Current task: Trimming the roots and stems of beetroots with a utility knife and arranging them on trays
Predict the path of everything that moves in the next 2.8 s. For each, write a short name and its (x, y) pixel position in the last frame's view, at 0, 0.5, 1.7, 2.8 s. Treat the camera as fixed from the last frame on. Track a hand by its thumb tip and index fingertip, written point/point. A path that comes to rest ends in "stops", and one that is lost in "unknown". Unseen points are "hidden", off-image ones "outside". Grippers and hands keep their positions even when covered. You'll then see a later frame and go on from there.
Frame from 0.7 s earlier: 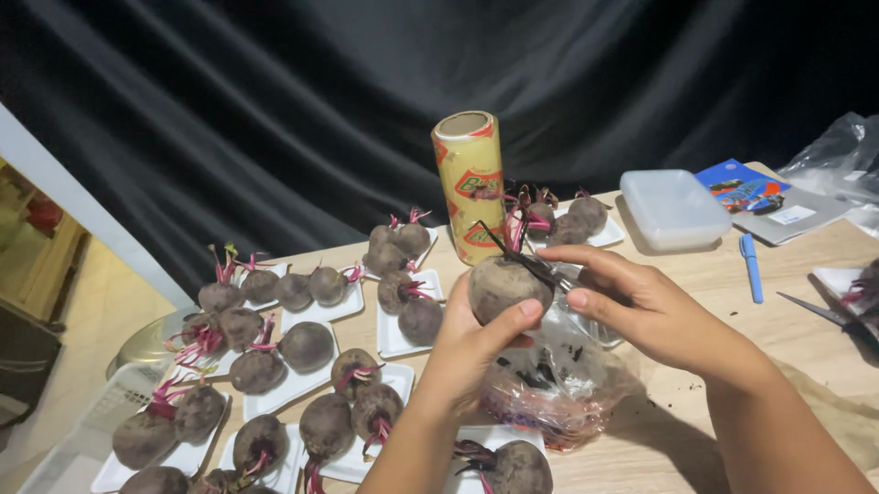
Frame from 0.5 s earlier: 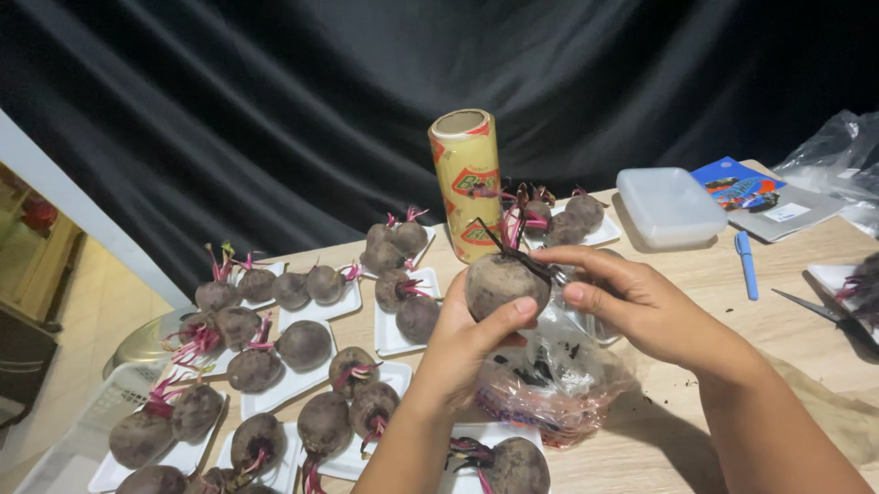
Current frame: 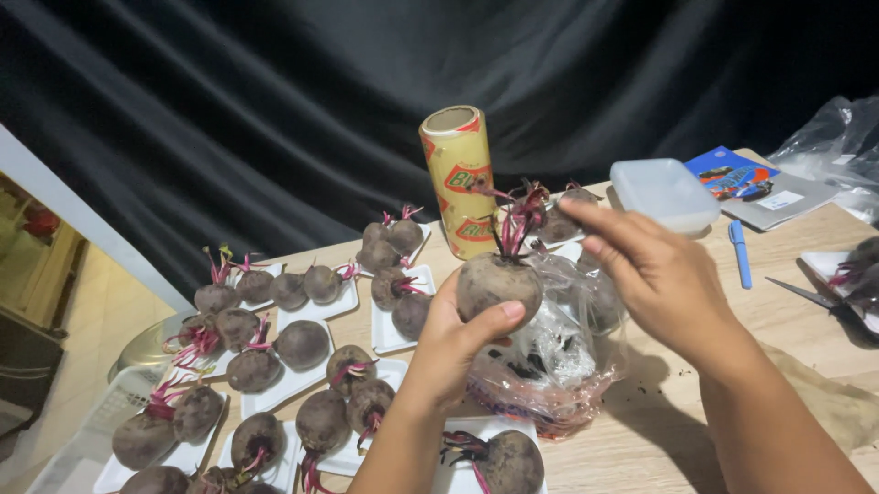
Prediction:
beetroot with stems: (499, 290) (473, 279) (476, 280) (484, 284)
utility knife: (548, 287) (546, 300) (563, 273) (540, 270)
left hand: (516, 305)/(507, 272) (449, 271)/(466, 254) (508, 299)/(463, 247) (532, 307)/(456, 243)
right hand: (589, 245)/(565, 208) (533, 314)/(520, 282) (563, 277)/(543, 266) (529, 274)/(520, 261)

